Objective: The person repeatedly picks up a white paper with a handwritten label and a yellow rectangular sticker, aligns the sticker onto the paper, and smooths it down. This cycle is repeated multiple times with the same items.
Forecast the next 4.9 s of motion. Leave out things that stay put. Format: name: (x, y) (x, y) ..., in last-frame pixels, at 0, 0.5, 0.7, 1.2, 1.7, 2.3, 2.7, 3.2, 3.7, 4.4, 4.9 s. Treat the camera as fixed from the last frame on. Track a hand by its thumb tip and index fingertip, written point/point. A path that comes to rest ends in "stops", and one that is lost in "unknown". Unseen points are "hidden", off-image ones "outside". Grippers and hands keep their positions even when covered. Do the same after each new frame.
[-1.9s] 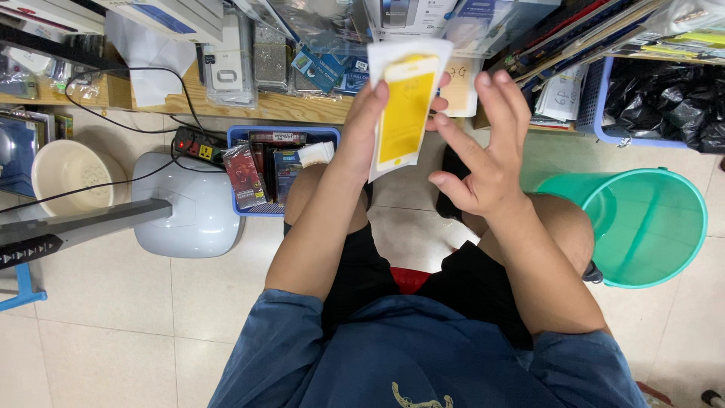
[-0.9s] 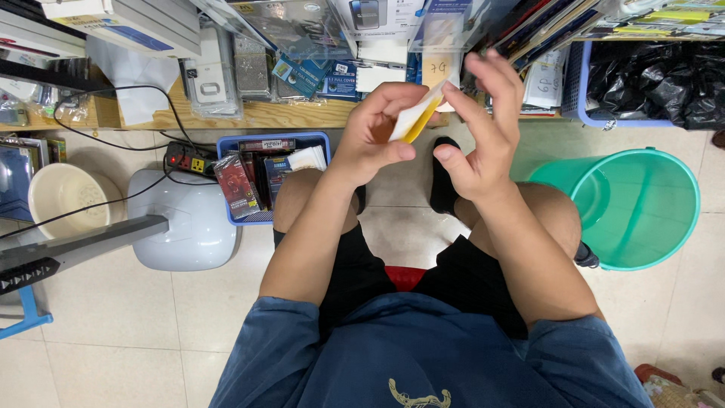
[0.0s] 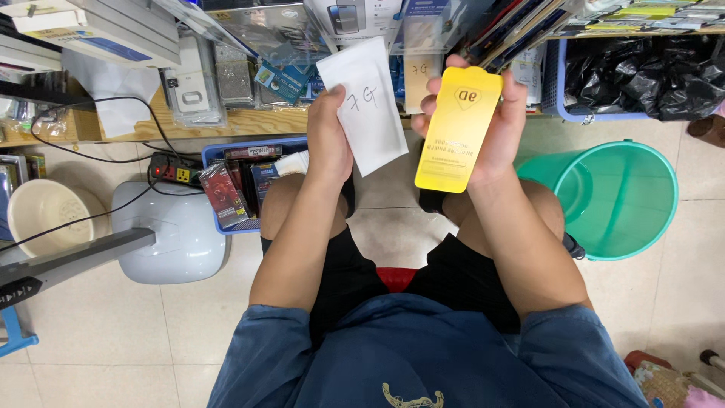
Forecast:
white paper sleeve marked 7G: (365, 105) (382, 113) (386, 111) (387, 95) (394, 110) (405, 137) (403, 139) (370, 105) (429, 91) (422, 82) (419, 76)
yellow 9D screen protector: (459, 129) (466, 137) (462, 137) (468, 95) (472, 77) (412, 121) (402, 144) (369, 114) hidden hidden hidden
left hand: (339, 90)/(350, 90) (361, 90)/(376, 97) (367, 91)/(383, 95) (377, 96)/(372, 109) (395, 109)/(398, 103) (403, 114)/(403, 126) (402, 113)/(405, 124) (347, 74)/(354, 78) (346, 77)/(347, 62) (310, 83)/(310, 65) (289, 192)/(274, 184)
right hand: (509, 79)/(457, 67) (514, 84)/(462, 81) (514, 87)/(456, 86) (537, 57)/(492, 35) (543, 59)/(527, 50) (454, 88)/(449, 77) (432, 103)/(427, 107) (381, 137)/(375, 124) (439, 119)/(436, 102) (427, 104)/(448, 98) (489, 213)/(497, 188)

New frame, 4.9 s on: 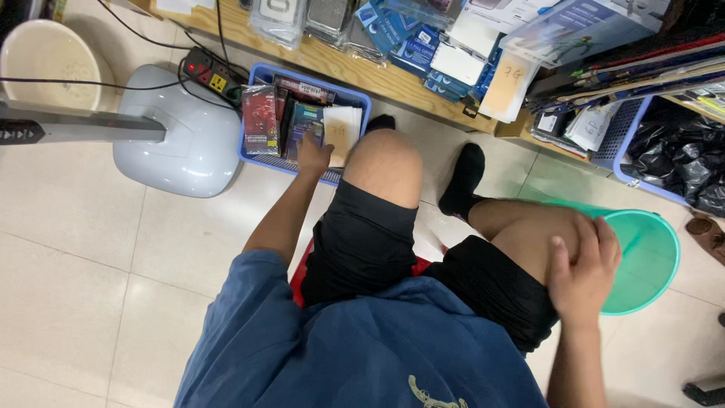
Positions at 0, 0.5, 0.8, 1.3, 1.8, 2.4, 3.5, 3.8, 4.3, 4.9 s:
white paper sleeve marked 7G: (339, 134) (337, 130) (319, 131) (334, 159) (491, 254) (550, 214) (525, 167) (530, 179) (532, 185) (496, 196)
yellow 9D screen protector: hidden hidden hidden (331, 170) (482, 261) (537, 224) (521, 165) (527, 175) (555, 170) (611, 150)
left hand: (332, 145)/(317, 131) (341, 156)/(326, 149) (319, 144)/(314, 144) (325, 186)/(317, 168) (457, 262)/(473, 215) (535, 235)/(564, 208) (532, 163)/(537, 136) (529, 172)/(533, 149) (502, 221)/(524, 194) (494, 187)/(494, 189)
right hand: (554, 237)/(570, 217) (577, 302)/(558, 280) (537, 309)/(540, 288) (601, 289)/(599, 296) (508, 299)/(532, 279) (673, 204)/(712, 188) (541, 155)/(573, 113) (584, 150)/(570, 142) (601, 132)/(604, 133) (667, 128)/(665, 139)

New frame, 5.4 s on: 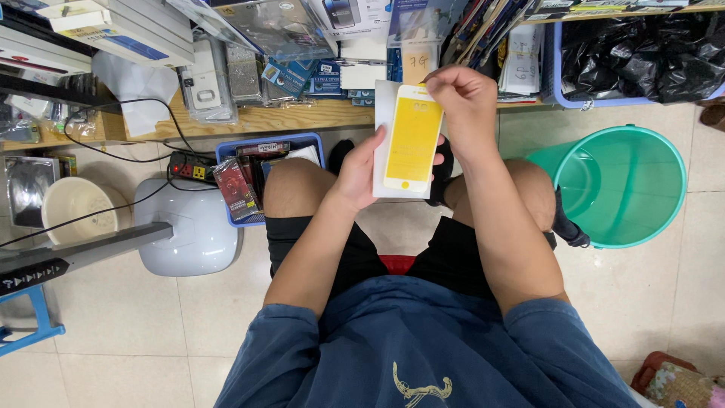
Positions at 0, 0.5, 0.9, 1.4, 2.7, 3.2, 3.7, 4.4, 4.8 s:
white paper sleeve marked 7G: (399, 141) (398, 103) (405, 107) (386, 86) (342, 70) (400, 70) (397, 70) (399, 58) (395, 51)
yellow 9D screen protector: (413, 139) (399, 110) (402, 116) (375, 101) (350, 87) (396, 89) (388, 128) (387, 124) (383, 100)
left hand: (385, 127)/(427, 126) (372, 102)/(422, 91) (382, 100)/(423, 92) (358, 88)/(392, 77) (324, 82)/(366, 68) (394, 107)/(403, 70) (375, 99)/(404, 105) (390, 104)/(399, 80) (390, 104)/(392, 76)
right hand: (432, 85)/(429, 88) (463, 81)/(454, 35) (442, 107)/(431, 50) (398, 151)/(383, 93) (396, 167)/(372, 130) (399, 124)/(395, 65) (383, 121)/(381, 74) (377, 176)/(381, 72) (372, 181)/(382, 69)

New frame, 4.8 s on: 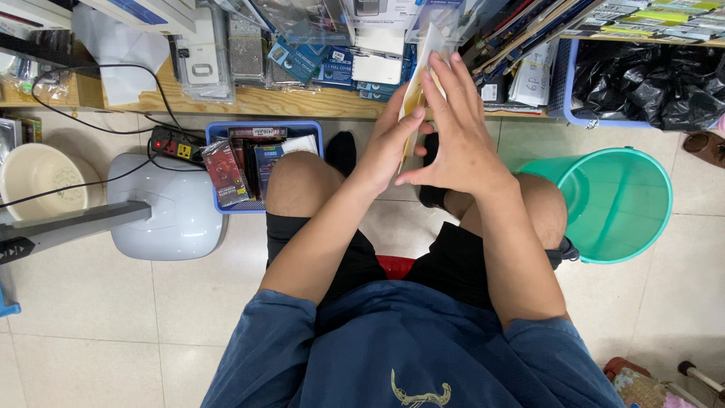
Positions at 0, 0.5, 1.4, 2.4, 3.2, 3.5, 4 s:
white paper sleeve marked 7G: (431, 54) (404, 54) (356, 67) (456, 90) (433, 86) (437, 81) (408, 59)
yellow 9D screen protector: (413, 104) (398, 102) (368, 94) (441, 123) (425, 130) (424, 128) (401, 110)
left hand: (420, 110)/(421, 79) (381, 87)/(413, 76) (341, 76)/(380, 66) (436, 144)/(446, 132) (398, 126)/(445, 109) (397, 111)/(445, 106) (381, 91)/(406, 84)
right hand: (390, 188)/(423, 75) (389, 155)/(390, 128) (365, 193)/(359, 142) (437, 169)/(442, 103) (472, 158)/(471, 84) (453, 152)/(469, 81) (416, 161)/(406, 101)

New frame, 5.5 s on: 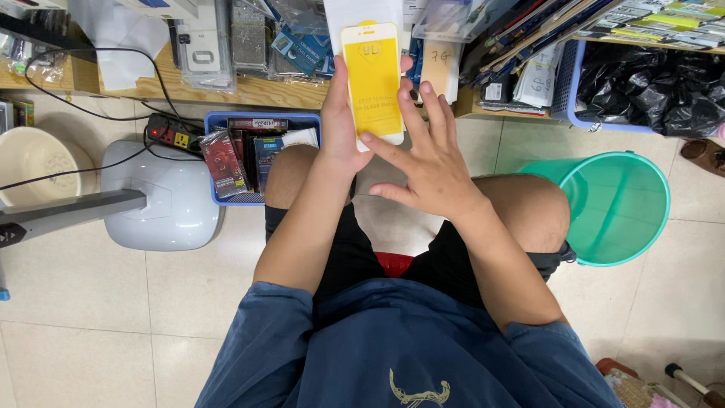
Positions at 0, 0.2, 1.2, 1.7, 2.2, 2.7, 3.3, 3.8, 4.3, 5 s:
white paper sleeve marked 7G: (365, 40) (365, 40) (448, 75) (462, 72) (438, 70) (391, 33) (346, 32) (393, 40) (388, 69) (368, 66)
yellow 9D screen protector: (374, 86) (374, 86) (423, 131) (437, 129) (425, 130) (393, 100) (368, 81) (407, 88) (448, 77) (459, 81)
left hand: (335, 58)/(391, 48) (337, 58)/(392, 51) (401, 102)/(449, 106) (422, 116)/(449, 106) (399, 107)/(437, 99) (360, 73)/(410, 58) (325, 64)/(370, 38) (383, 81)/(427, 63) (371, 77)/(398, 64) (356, 76)/(388, 49)
right hand: (370, 191)/(363, 135) (368, 194)/(362, 145) (419, 173)/(410, 114) (409, 167)/(423, 97) (449, 136)/(470, 72) (416, 157)/(410, 96) (389, 169)/(384, 120) (396, 147)/(447, 72) (472, 116)/(439, 78) (498, 85)/(447, 85)

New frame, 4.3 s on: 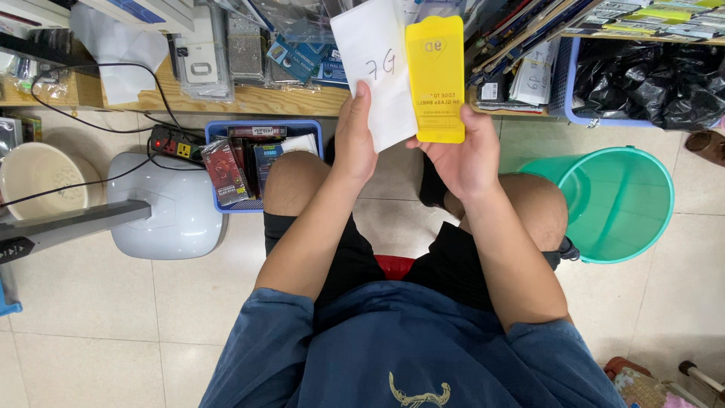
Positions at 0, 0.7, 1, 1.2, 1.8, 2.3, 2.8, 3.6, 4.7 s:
white paper sleeve marked 7G: (376, 74) (353, 72) (352, 73) (348, 68) (392, 77) (401, 84) stops
yellow 9D screen protector: (436, 79) (445, 83) (468, 97) (496, 104) (498, 100) (499, 101) (499, 104) (496, 104) (487, 104)
left hand: (359, 83)/(386, 69) (342, 82)/(373, 54) (339, 92)/(381, 61) (333, 84)/(366, 58) (374, 81)/(392, 74) (384, 88)/(399, 88) (388, 90)/(406, 92) (389, 88)/(407, 90) (387, 85)/(402, 86)
right hand: (460, 117)/(427, 81) (483, 86)/(434, 87) (495, 112)/(444, 82) (527, 127)/(467, 93) (530, 125)/(476, 91) (531, 126)/(476, 94) (521, 124)/(471, 72) (527, 128)/(473, 80) (516, 132)/(466, 93)

